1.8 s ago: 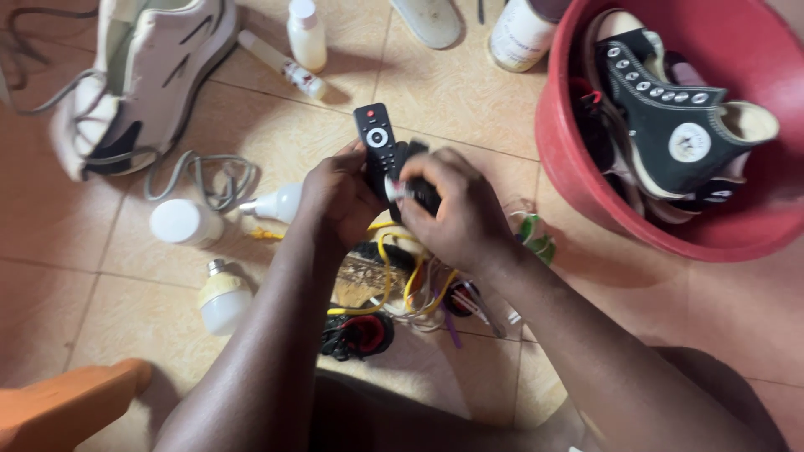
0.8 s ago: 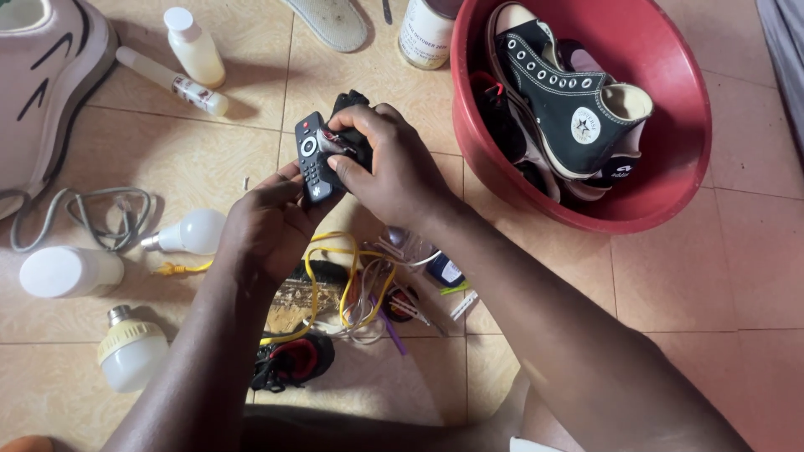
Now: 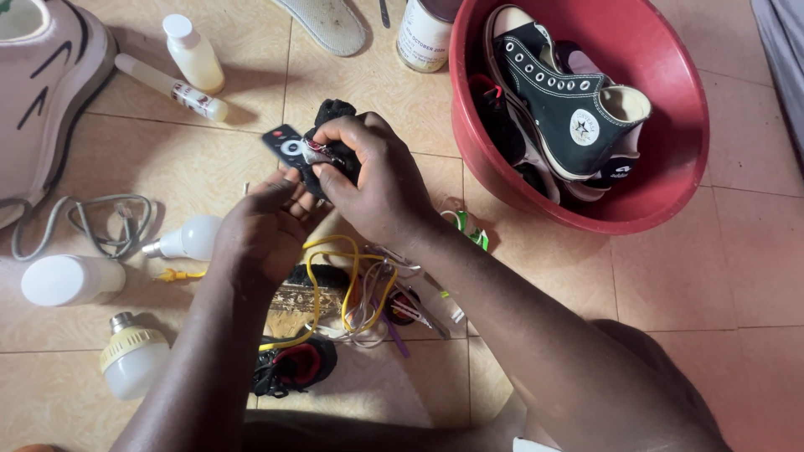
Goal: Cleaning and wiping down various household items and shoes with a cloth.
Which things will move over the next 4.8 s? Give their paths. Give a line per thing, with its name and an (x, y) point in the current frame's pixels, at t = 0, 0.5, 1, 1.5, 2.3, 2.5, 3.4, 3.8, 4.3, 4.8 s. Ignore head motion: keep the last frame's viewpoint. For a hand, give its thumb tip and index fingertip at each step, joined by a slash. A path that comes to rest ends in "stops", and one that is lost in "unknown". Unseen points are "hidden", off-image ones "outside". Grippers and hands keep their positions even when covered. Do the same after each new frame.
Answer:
black remote control: (294, 152) (282, 147) (318, 177) (287, 153) (302, 152) (300, 153) (304, 151) (339, 167) (330, 178) (330, 175)
black and grey sock cloth: (329, 148) (312, 204) (320, 143) (324, 221) (326, 177) (321, 176) (314, 217) (359, 134) (324, 168) (319, 162)
left hand: (286, 178)/(297, 165) (271, 169)/(283, 158) (319, 192)/(331, 181) (276, 175)/(281, 166) (291, 173)/(299, 164) (288, 174)/(295, 167) (292, 172)/(301, 162) (313, 182)/(337, 169) (307, 168)/(331, 171) (309, 171)/(325, 166)
right hand: (319, 173)/(319, 147) (316, 213)/(307, 201) (325, 176)/(315, 134) (331, 214)/(324, 202) (340, 199)/(336, 179) (324, 202)/(324, 185) (339, 221)/(331, 210) (371, 145)/(372, 121) (345, 185)/(347, 165) (352, 181)/(351, 158)

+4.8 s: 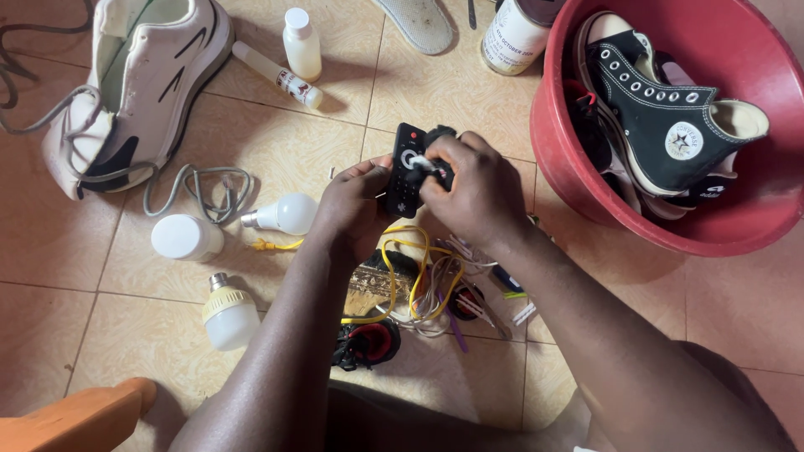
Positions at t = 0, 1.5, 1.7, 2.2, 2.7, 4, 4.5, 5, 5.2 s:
black remote control: (406, 171) (421, 175) (398, 157) (373, 144) (429, 138) (622, 108) (608, 110) (618, 109) (632, 111)
black and grey sock cloth: (436, 157) (455, 143) (438, 159) (417, 182) stops
left hand: (387, 166)/(402, 162) (401, 162)/(424, 163) (373, 154)/(389, 149) (351, 146)/(368, 139) (396, 151)/(416, 146) (359, 143)/(368, 134) (359, 139)/(375, 133) stops
right hand: (430, 179)/(433, 156) (459, 130)/(449, 140) (441, 147)/(432, 149) (433, 182)/(434, 171) (439, 175)/(432, 182) (642, 136)/(631, 143) (638, 133)/(627, 142) (654, 130)/(652, 129) (664, 122)/(664, 125)

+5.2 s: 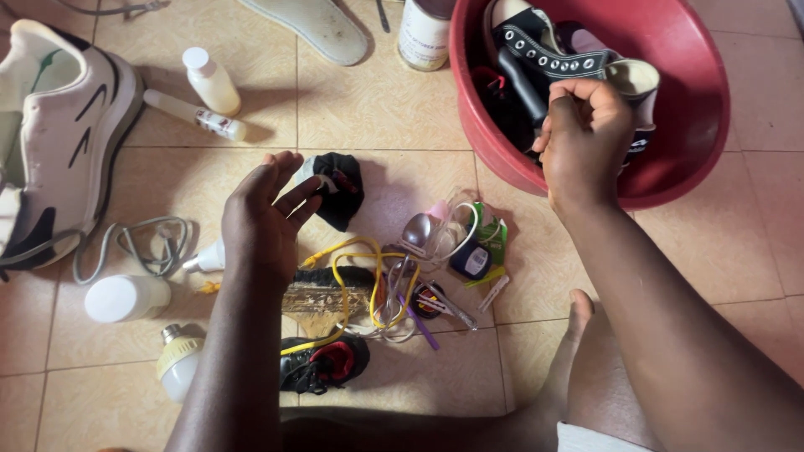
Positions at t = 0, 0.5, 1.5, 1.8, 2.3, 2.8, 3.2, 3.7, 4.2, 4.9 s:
black remote control: (524, 85) (529, 112) stops
labelled tin can with coin slot: (426, 30) (426, 30) (426, 30) (426, 30) (426, 30) (427, 18) (415, 33) (339, 94) (346, 168) (270, 154)
small white-capped bottle: (212, 82) (212, 82) (212, 82) (212, 82) (216, 151) (199, 152) stops
left hand: (267, 161)/(290, 155) (352, 196)/(363, 205) (114, 192)/(197, 174) (120, 191)/(201, 170) (124, 189)/(199, 171) (154, 173)/(216, 167) (180, 173)/(227, 171) (202, 178)/(239, 178) (289, 179)/(295, 175) (244, 159)/(278, 161)
right hand: (550, 90)/(551, 93) (397, 190)/(392, 163) (258, 163)/(267, 126) (219, 136)/(254, 82) (243, 146)/(234, 130) (392, 69)/outside (381, 67)/(408, 16) (331, 115)/(346, 35) (348, 187)/(365, 105) (375, 181)/(389, 144)

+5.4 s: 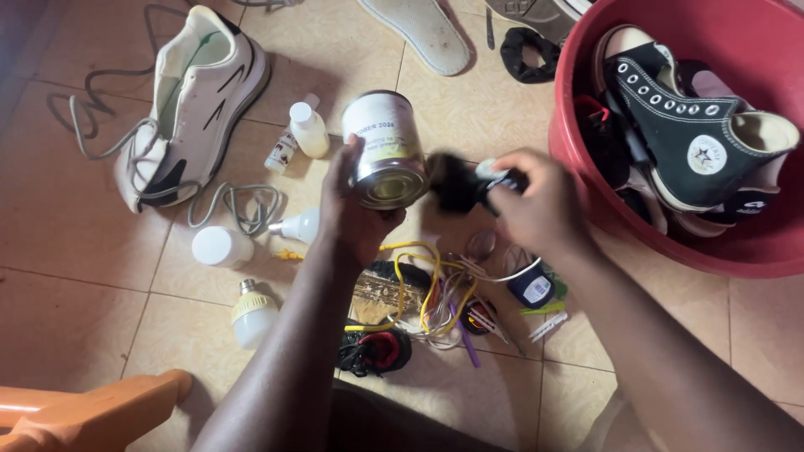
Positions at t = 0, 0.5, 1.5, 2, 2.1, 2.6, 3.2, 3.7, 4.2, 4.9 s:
black and grey sock cloth: (467, 183) (471, 171) (449, 178) (431, 164) (433, 165) (414, 182) (459, 195) (422, 177) (420, 201) (413, 179)
labelled tin can with coin slot: (384, 149) (421, 172) (403, 168) (397, 176) (398, 179) (385, 177) (412, 185) (397, 180) (403, 181) (412, 179)
left hand: (350, 138)/(393, 146) (382, 161)/(433, 176) (369, 149)/(409, 149) (364, 159)/(409, 159) (366, 164)/(413, 169) (370, 152)/(409, 153) (388, 159)/(426, 162) (371, 160)/(404, 159) (379, 156)/(416, 158) (389, 164)/(421, 163)
right hand: (493, 194)/(491, 173) (454, 196)/(460, 173) (430, 201)/(440, 150) (392, 238)/(394, 177) (396, 235)/(400, 174) (395, 258)/(386, 212) (446, 198)/(435, 168) (390, 254)/(402, 180) (391, 247)/(422, 181) (412, 218)/(406, 181)

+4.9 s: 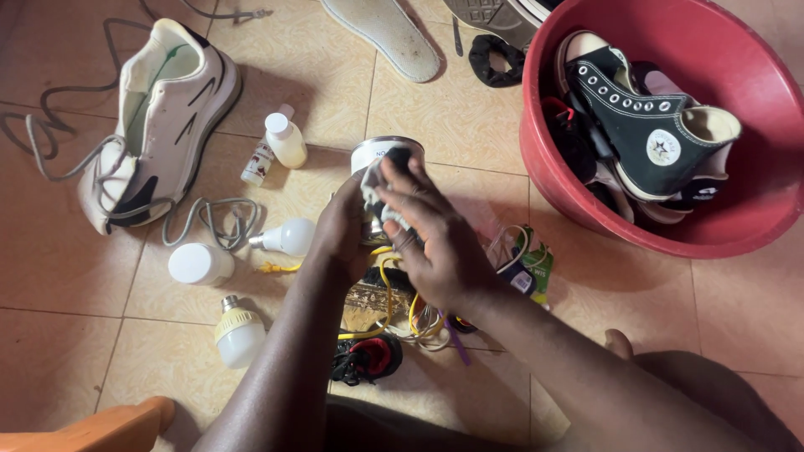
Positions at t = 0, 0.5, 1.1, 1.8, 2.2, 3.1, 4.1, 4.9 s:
black and grey sock cloth: (387, 186) (431, 179) (441, 183) (397, 190) (420, 186) (399, 189) (396, 183) (435, 172)
labelled tin can with coin slot: (386, 186) (393, 191) (393, 187) (374, 184) (379, 186) (370, 181) (378, 181) (395, 192)
left hand: (363, 173)/(393, 171) (374, 168)/(407, 172) (366, 161)/(407, 163) (369, 158)/(393, 172) (360, 158)/(397, 163) (340, 150)/(380, 150) (349, 157)/(381, 156) (373, 169)/(401, 173)
right hand: (387, 224)/(380, 188) (430, 193)/(438, 150) (427, 192)/(419, 184) (393, 227)/(396, 176) (414, 200)/(413, 169) (397, 227)/(398, 176) (387, 223)/(390, 173) (421, 185)/(425, 151)

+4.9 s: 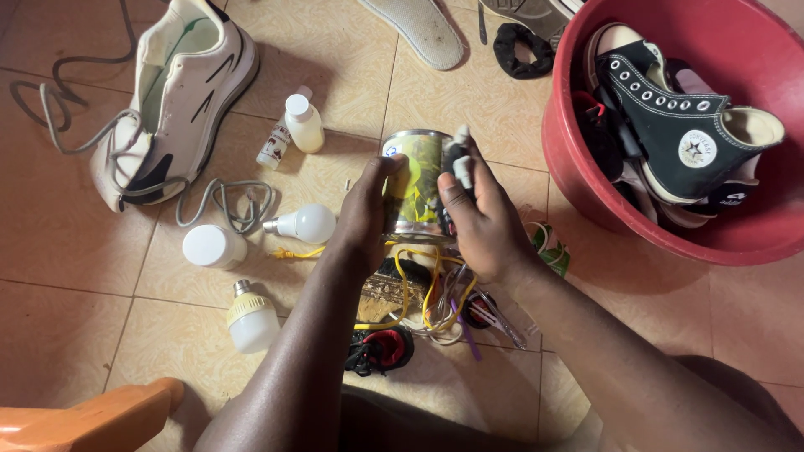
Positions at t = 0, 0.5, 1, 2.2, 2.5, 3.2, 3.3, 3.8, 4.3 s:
black and grey sock cloth: (459, 166) (452, 187) (404, 195) (433, 174) (468, 172) (438, 156) (446, 150) (491, 179) (506, 167)
labelled tin can with coin slot: (416, 185) (412, 175) (380, 172) (411, 179) (423, 184) (415, 186) (421, 188) (437, 204) (450, 176)
left hand: (394, 159)/(422, 165) (376, 154)/(392, 161) (372, 140)/(393, 156) (388, 146)/(418, 152) (397, 149)/(432, 157) (400, 158)/(430, 160) (407, 160)/(437, 169) (423, 174)/(444, 174) (380, 157)/(395, 177)
right hand: (444, 179)/(448, 143) (424, 203)/(429, 181) (412, 224)/(415, 190) (435, 204)/(432, 166) (464, 181)/(452, 170) (433, 199)/(432, 150) (442, 189)/(444, 139) (457, 185)/(456, 161) (452, 190)/(483, 140)

